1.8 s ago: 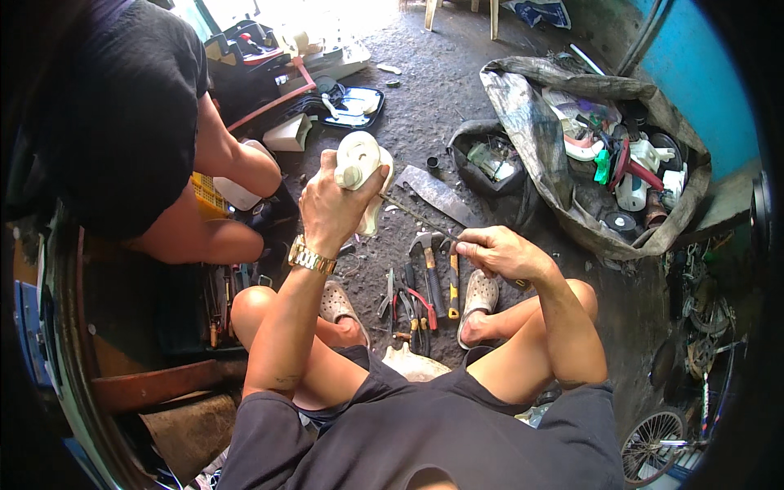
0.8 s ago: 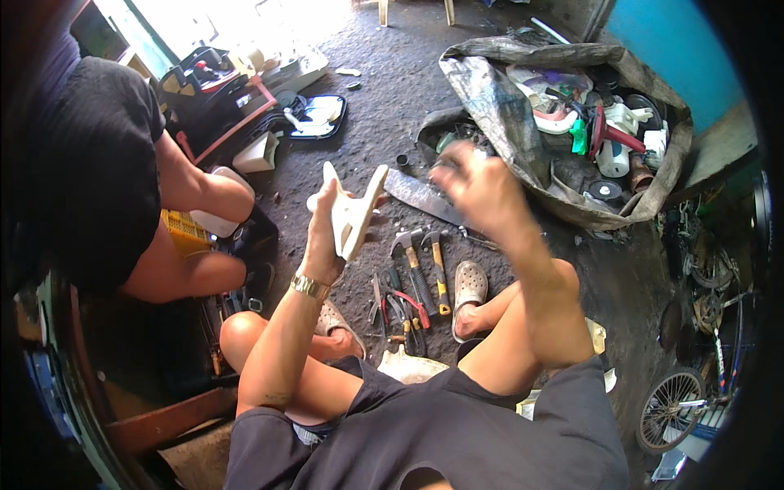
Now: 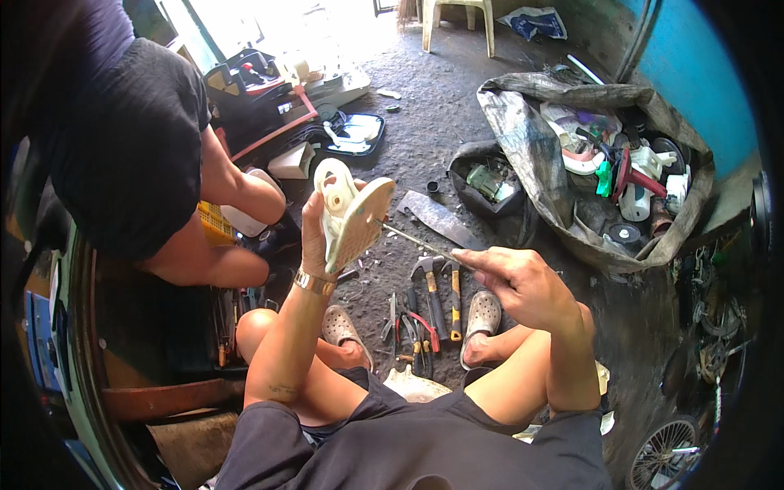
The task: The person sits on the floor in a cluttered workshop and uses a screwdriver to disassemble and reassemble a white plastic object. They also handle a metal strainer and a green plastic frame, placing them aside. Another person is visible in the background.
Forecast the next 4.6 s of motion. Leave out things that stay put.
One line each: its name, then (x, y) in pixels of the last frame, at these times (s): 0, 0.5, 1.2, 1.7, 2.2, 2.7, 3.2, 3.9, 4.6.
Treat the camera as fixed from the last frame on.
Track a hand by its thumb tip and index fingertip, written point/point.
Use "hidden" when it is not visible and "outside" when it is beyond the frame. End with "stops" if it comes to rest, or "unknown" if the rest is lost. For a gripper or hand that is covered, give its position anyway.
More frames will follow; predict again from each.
white plastic clamp base: (350, 214) (367, 225) (420, 275) (356, 217) (343, 211) (342, 213) (366, 225) (398, 217) (361, 212)
long screwdriver with yellow and black handle: (448, 255) (533, 229) (449, 280) (587, 218) (466, 281) (459, 277) (463, 280) (447, 271) (443, 289)
left hand: (311, 191)/(344, 175) (330, 199)/(374, 192) (406, 262)/(426, 223) (316, 189)/(347, 180) (298, 183)/(322, 171) (302, 186)/(325, 174) (347, 212)/(357, 181) (413, 256)/(356, 172) (382, 234)/(322, 184)
right hand: (485, 279)/(462, 254) (499, 258)/(499, 222) (432, 318)/(432, 219) (552, 211)/(553, 196) (504, 325)/(492, 281) (497, 325)/(486, 284) (504, 327)/(492, 289) (469, 323)/(464, 287) (465, 337)/(460, 303)

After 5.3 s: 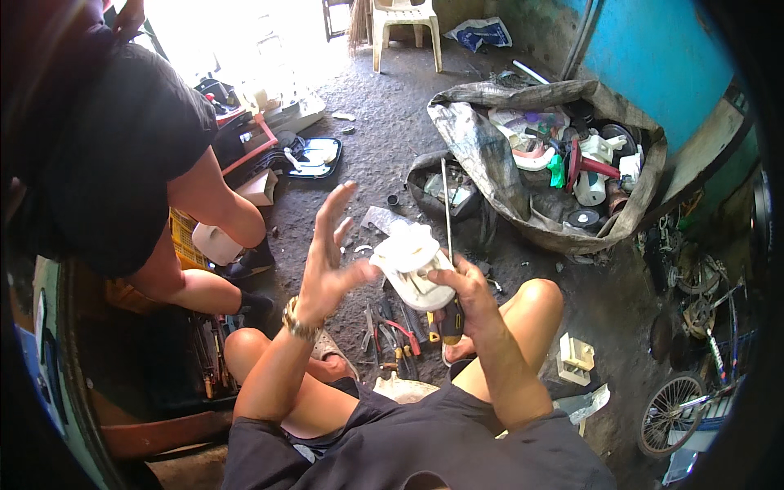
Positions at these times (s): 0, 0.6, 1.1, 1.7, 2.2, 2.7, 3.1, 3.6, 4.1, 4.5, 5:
white plastic clamp base: (413, 263) (282, 218) (317, 233) (321, 216) (337, 217) (344, 220) (374, 254) (369, 275) (354, 276) (362, 268) (351, 262)
long screwdriver with yellow and black handle: (450, 255) (377, 261) (385, 304) (329, 274) (376, 282) (379, 276) (392, 281) (403, 294) (480, 170) (500, 133) (472, 139)
left hand: (393, 299)/(365, 197) (248, 202)/(277, 187) (280, 221)/(300, 207) (292, 200)/(298, 204) (304, 201)/(314, 203) (315, 199)/(330, 203) (357, 232)/(359, 235) (369, 258)/(363, 254) (349, 262)/(341, 253) (358, 252)/(348, 246) (338, 234)/(344, 243)
right hand: (429, 272)/(422, 257) (400, 319)/(391, 270) (418, 341)/(392, 300) (333, 319)/(341, 282) (399, 336)/(393, 297) (382, 313)/(389, 281) (393, 304)/(401, 268) (399, 291)/(395, 272) (475, 176)/(476, 161) (512, 144)/(513, 136) (482, 145)/(480, 144)

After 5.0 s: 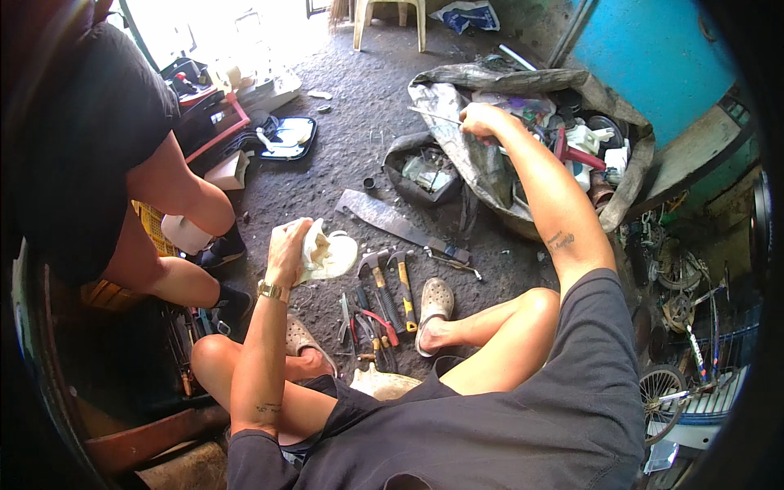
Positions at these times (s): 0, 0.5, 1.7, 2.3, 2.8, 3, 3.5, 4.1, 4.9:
white plastic clamp base: (325, 254) (314, 262) (299, 233) (306, 226) (278, 241) (257, 203) (223, 183) (237, 182) (341, 199)
long screwdriver with yellow and black handle: (456, 121) (420, 134) (388, 136) (384, 111) (439, 135) (457, 160) (376, 252) (373, 225) (394, 141)
left hand: (310, 224)/(317, 233) (289, 228)/(301, 239) (280, 218)/(286, 228) (282, 209)/(294, 222) (245, 214)/(285, 211) (218, 183)/(268, 162) (183, 164)/(218, 140) (199, 161)/(242, 139) (290, 168)/(328, 163)
right hand: (466, 128)/(464, 127) (427, 143)/(425, 141) (390, 146)/(394, 143) (389, 134)/(386, 122) (446, 153)/(445, 138) (456, 187)/(457, 165) (430, 308)/(424, 247) (439, 282)/(429, 233) (372, 191)/(381, 184)

